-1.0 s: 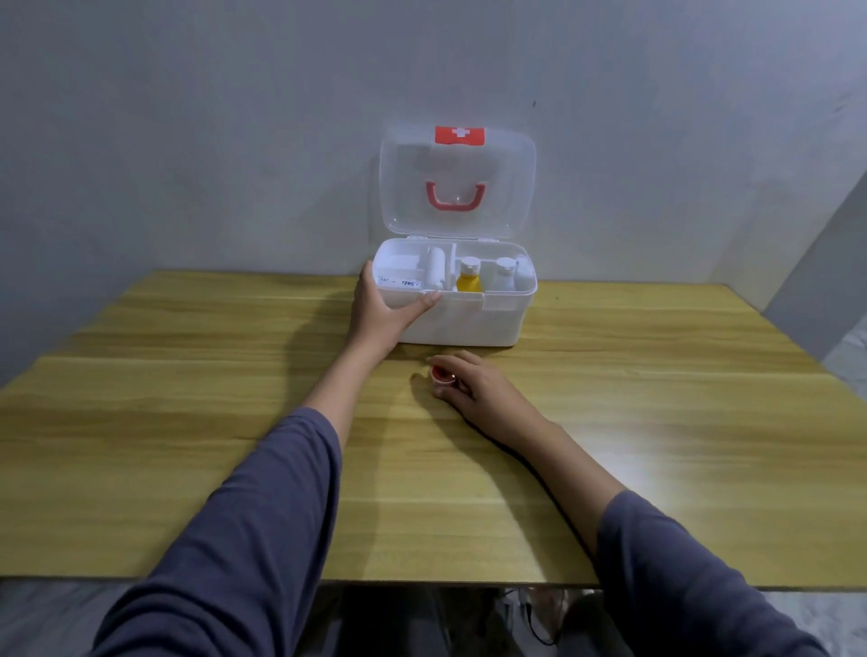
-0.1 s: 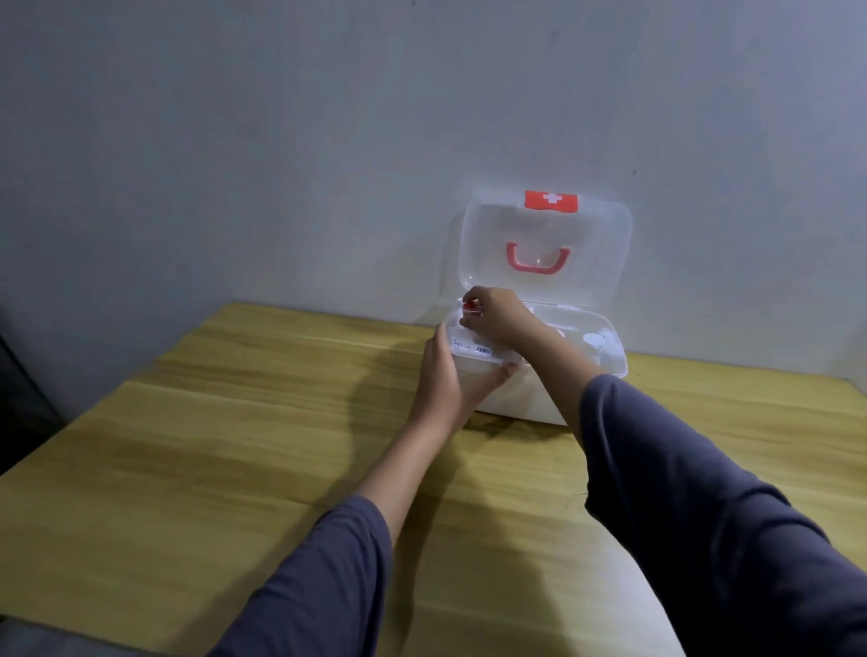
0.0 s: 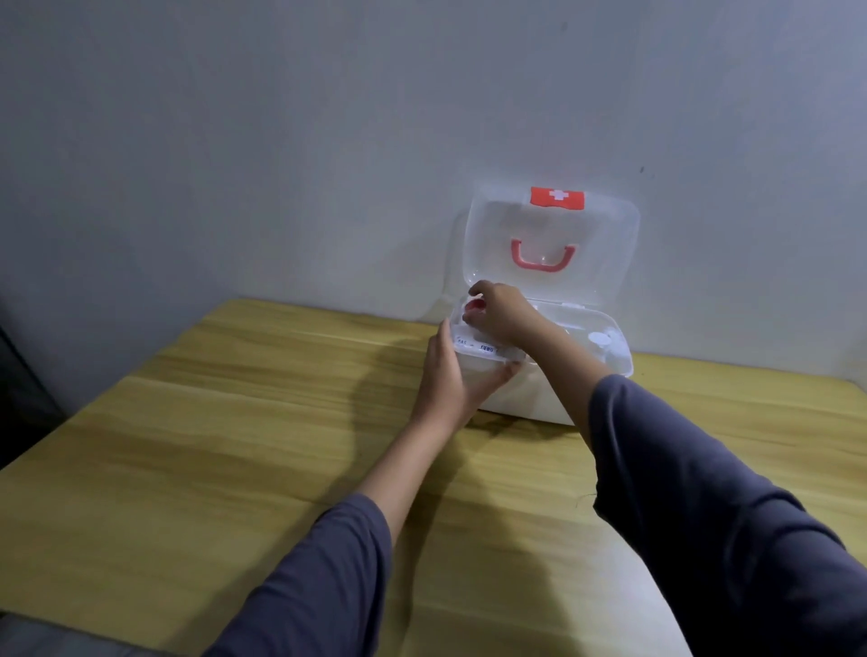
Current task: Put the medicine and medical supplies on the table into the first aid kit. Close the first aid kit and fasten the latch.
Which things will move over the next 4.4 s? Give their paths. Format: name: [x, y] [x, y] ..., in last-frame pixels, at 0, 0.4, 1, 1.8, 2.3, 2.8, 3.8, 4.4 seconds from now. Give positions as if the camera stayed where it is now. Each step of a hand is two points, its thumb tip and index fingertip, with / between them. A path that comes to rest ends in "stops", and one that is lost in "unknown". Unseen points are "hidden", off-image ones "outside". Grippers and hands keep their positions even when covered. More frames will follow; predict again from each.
clear first aid kit lid with red handle and latch: [550, 245] [550, 245] [550, 245] [550, 245] [548, 244] [544, 274] [552, 324] [552, 325]
left hand: [520, 365]/[461, 312] [515, 364]/[464, 318] [516, 363]/[463, 315] [518, 364]/[464, 312] [516, 366]/[460, 313] [524, 369]/[476, 319] [485, 344]/[458, 312] [485, 345]/[458, 313]
right hand: [470, 311]/[471, 295] [482, 317]/[486, 309] [488, 319]/[493, 310] [526, 234]/[531, 218] [555, 201]/[558, 183] [570, 265]/[565, 255] [569, 362]/[573, 325] [556, 371]/[570, 330]

